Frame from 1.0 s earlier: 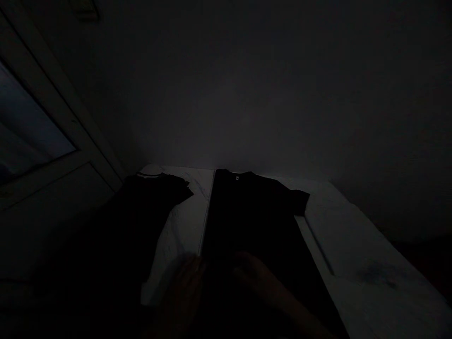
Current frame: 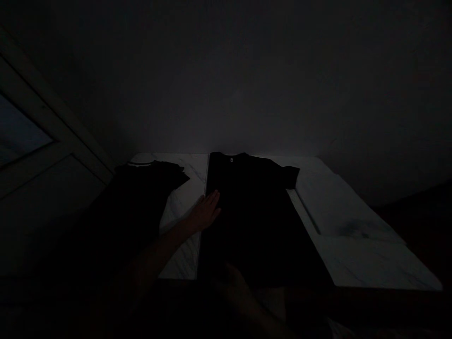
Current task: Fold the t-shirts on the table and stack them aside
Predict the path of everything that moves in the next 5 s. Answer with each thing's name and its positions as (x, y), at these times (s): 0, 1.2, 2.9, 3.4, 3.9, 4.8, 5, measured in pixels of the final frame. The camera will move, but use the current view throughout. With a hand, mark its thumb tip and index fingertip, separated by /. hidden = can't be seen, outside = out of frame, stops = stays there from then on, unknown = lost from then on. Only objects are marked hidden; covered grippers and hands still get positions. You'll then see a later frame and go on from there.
plain black t-shirt: (253, 215) (251, 211) (242, 205) (240, 200) (241, 198) (240, 199) (240, 202)
right hand: (208, 280)/(213, 264) (227, 307)/(224, 313) (214, 161)/(213, 158) (207, 157)/(206, 156) (224, 159)/(227, 161) (236, 167)/(236, 172) (232, 167)/(233, 169)

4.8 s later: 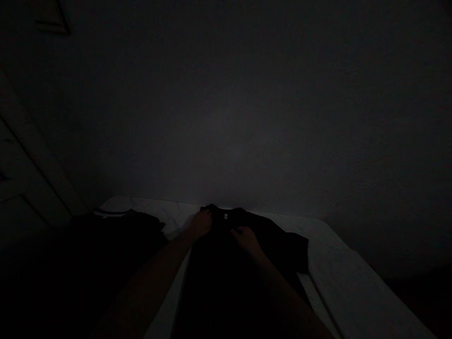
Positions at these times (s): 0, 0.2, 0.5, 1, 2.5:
plain black t-shirt: (237, 282) (236, 288) (238, 290) (238, 291) (240, 298)
right hand: (232, 230)/(232, 236) (228, 231)/(228, 230) (224, 239)/(224, 235) (220, 241)/(223, 235) (217, 259)/(216, 240)

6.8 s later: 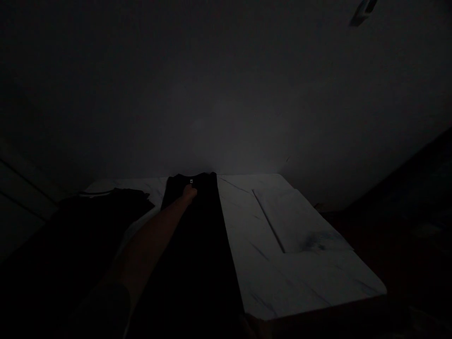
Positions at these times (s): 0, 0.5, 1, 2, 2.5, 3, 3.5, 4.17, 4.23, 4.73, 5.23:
plain black t-shirt: (192, 250) (194, 251) (193, 248) (191, 243) (192, 229) stops
left hand: (201, 187)/(198, 187) (200, 187)/(198, 187) (175, 248)/(182, 234) unknown

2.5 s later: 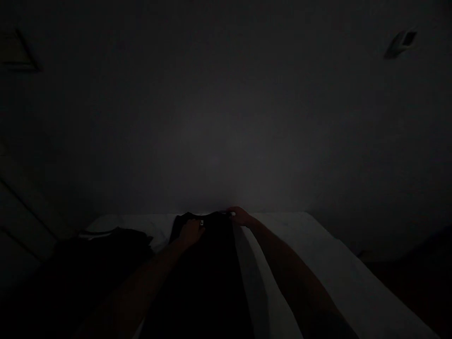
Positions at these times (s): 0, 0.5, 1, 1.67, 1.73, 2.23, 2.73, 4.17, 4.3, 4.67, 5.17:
plain black t-shirt: (200, 290) (201, 281) (202, 283) (202, 282) (202, 282) (201, 282) (200, 284) (196, 319) stops
left hand: (202, 228)/(202, 225) (202, 221)/(203, 220) (208, 235)/(197, 218) (207, 247)/(205, 229) (206, 246)/(203, 228) (206, 245)/(209, 230) (226, 263)/(226, 247) outside outside (192, 273)/(197, 260) (204, 259)/(210, 256)
right hand: (229, 218)/(223, 212) (225, 218)/(225, 219) (224, 217)/(222, 215) (223, 217)/(223, 215) (223, 217)/(223, 214) (226, 210)/(223, 209) (229, 216)/(232, 220) (210, 282)/(210, 261) (209, 284)/(209, 263) (213, 282)/(209, 262) (214, 303)/(219, 277)

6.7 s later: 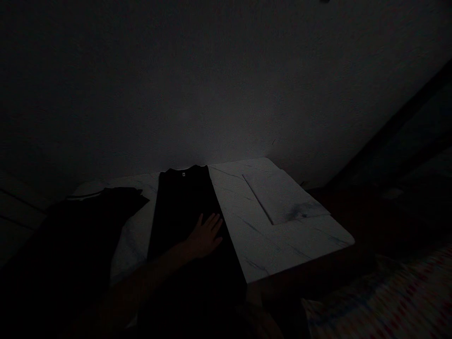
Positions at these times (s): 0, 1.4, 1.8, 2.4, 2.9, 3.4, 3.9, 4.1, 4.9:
plain black t-shirt: (189, 235) (194, 238) (193, 236) (181, 256) (188, 245) stops
left hand: (223, 238)/(225, 221) outside/(152, 331) outside/(138, 336) unknown

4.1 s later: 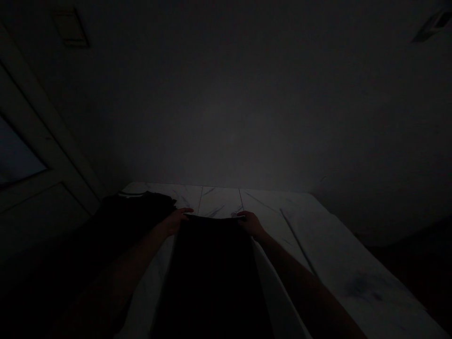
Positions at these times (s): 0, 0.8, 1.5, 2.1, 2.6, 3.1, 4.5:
plain black t-shirt: (213, 276) (213, 273) (211, 268) (213, 266) (214, 263) stops
left hand: (189, 221)/(193, 211) (203, 239)/(209, 228) (193, 219)/(194, 213) (195, 218)/(195, 216) (195, 214)/(197, 214) (207, 236)/(211, 224) (185, 288)/(189, 263)
right hand: (239, 221)/(237, 216) (229, 232)/(223, 222) (232, 226)/(231, 216) (239, 220)/(236, 218) (241, 219)/(238, 220) (225, 236)/(225, 221) (238, 287)/(244, 261)

